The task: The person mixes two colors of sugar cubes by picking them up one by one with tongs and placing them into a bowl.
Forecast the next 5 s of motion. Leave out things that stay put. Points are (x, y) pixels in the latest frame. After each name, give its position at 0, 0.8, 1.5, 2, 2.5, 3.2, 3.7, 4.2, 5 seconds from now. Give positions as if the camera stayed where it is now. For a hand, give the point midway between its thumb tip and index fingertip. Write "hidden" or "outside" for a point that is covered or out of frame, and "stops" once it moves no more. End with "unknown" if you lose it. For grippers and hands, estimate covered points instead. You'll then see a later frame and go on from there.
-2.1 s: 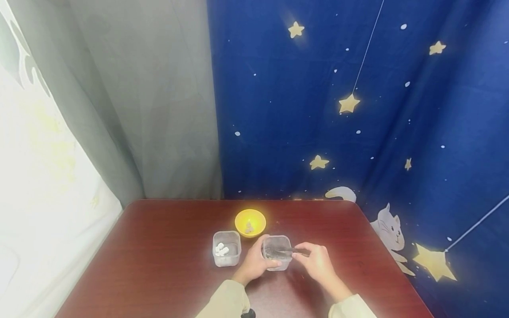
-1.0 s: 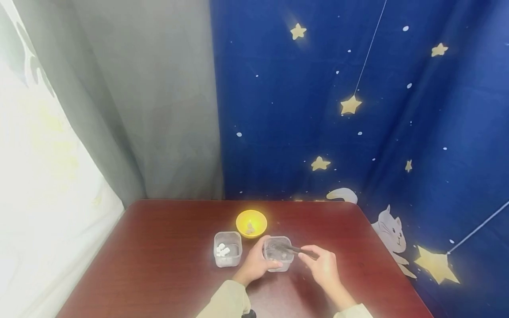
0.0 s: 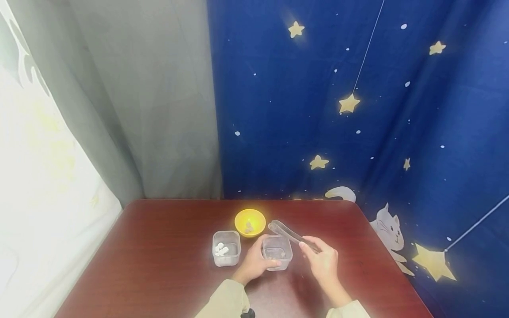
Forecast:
metal tongs: (292, 234) (284, 218) (283, 213) (284, 222) (288, 231) (292, 244) (292, 247) (291, 251) (287, 252)
brown sugar cube: (273, 226) (264, 208) hidden hidden hidden hidden hidden hidden hidden
right hand: (298, 241) (288, 225) (287, 220) (289, 228) (294, 236) (297, 247) (294, 249) (292, 251) (289, 252)

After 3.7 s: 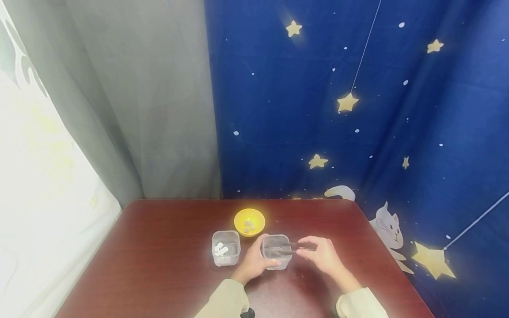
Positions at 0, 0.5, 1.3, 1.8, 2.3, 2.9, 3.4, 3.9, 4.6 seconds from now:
metal tongs: (291, 246) (290, 250) (287, 251) (290, 250) (291, 245) (291, 232) (284, 220) (282, 216) (288, 230)
brown sugar cube: hidden hidden hidden hidden (268, 243) (269, 226) (262, 211) hidden hidden
right hand: (293, 248) (291, 250) (288, 252) (291, 251) (294, 248) (295, 238) (289, 227) (286, 222) (292, 233)

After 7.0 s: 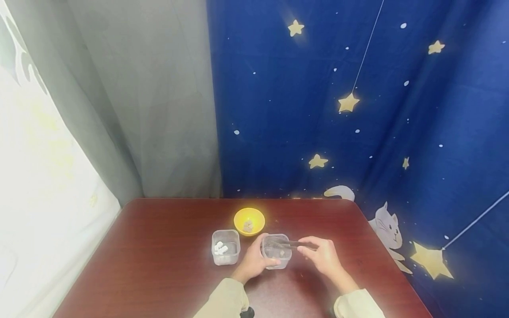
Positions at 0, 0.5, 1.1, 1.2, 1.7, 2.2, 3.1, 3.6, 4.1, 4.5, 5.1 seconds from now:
metal tongs: (292, 244) (291, 234) (288, 222) (288, 219) (285, 208) (285, 209) (293, 234) (292, 242) (289, 246) stops
brown sugar cube: (271, 244) (269, 228) (267, 214) (266, 211) (264, 198) hidden hidden hidden hidden hidden hidden
right hand: (294, 246) (296, 238) (292, 227) (291, 225) (290, 213) (291, 215) (297, 236) (294, 243) (289, 246) stops

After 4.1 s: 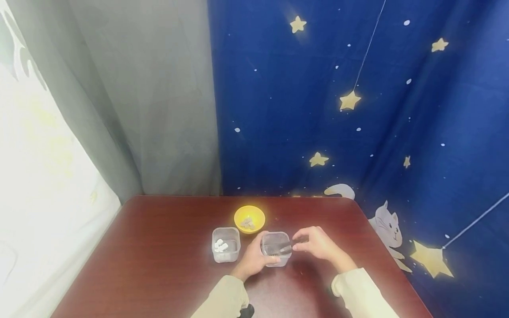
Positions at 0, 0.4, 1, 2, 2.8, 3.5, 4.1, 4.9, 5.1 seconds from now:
metal tongs: (289, 245) (289, 245) (289, 247) (292, 234) (287, 215) (282, 199) (287, 213) (294, 230) (293, 236)
brown sugar cube: hidden hidden hidden (270, 232) (265, 207) (261, 189) hidden hidden hidden
right hand: (289, 244) (290, 245) (289, 246) (297, 237) (292, 220) (288, 206) (293, 217) (299, 232) (299, 236)

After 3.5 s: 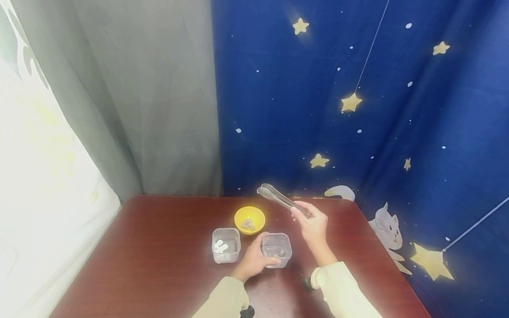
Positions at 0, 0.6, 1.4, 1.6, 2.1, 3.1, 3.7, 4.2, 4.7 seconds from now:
metal tongs: (283, 200) (288, 214) (294, 232) (293, 237) (291, 244) (290, 243) (291, 243) (294, 238) (295, 230)
brown sugar cube: hidden hidden hidden hidden hidden hidden hidden (274, 242) (273, 230)
right hand: (289, 207) (294, 218) (299, 233) (299, 237) (293, 243) (290, 243) (291, 242) (295, 237) (298, 231)

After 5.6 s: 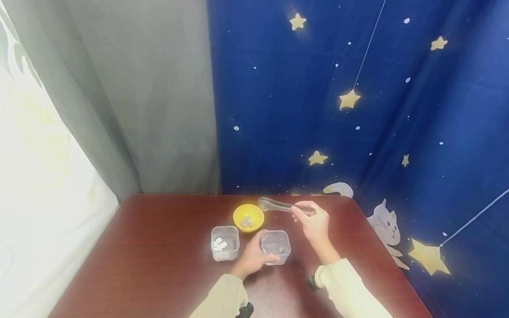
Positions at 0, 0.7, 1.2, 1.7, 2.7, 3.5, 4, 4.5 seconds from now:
metal tongs: (285, 207) (279, 198) (285, 211) (294, 222) (292, 236) (291, 237) (295, 235) (295, 228)
brown sugar cube: (282, 249) (282, 249) (282, 249) (282, 249) hidden hidden (274, 239) (272, 228)
right hand: (290, 207) (284, 200) (290, 211) (297, 222) (292, 234) (291, 235) (297, 234) (299, 228)

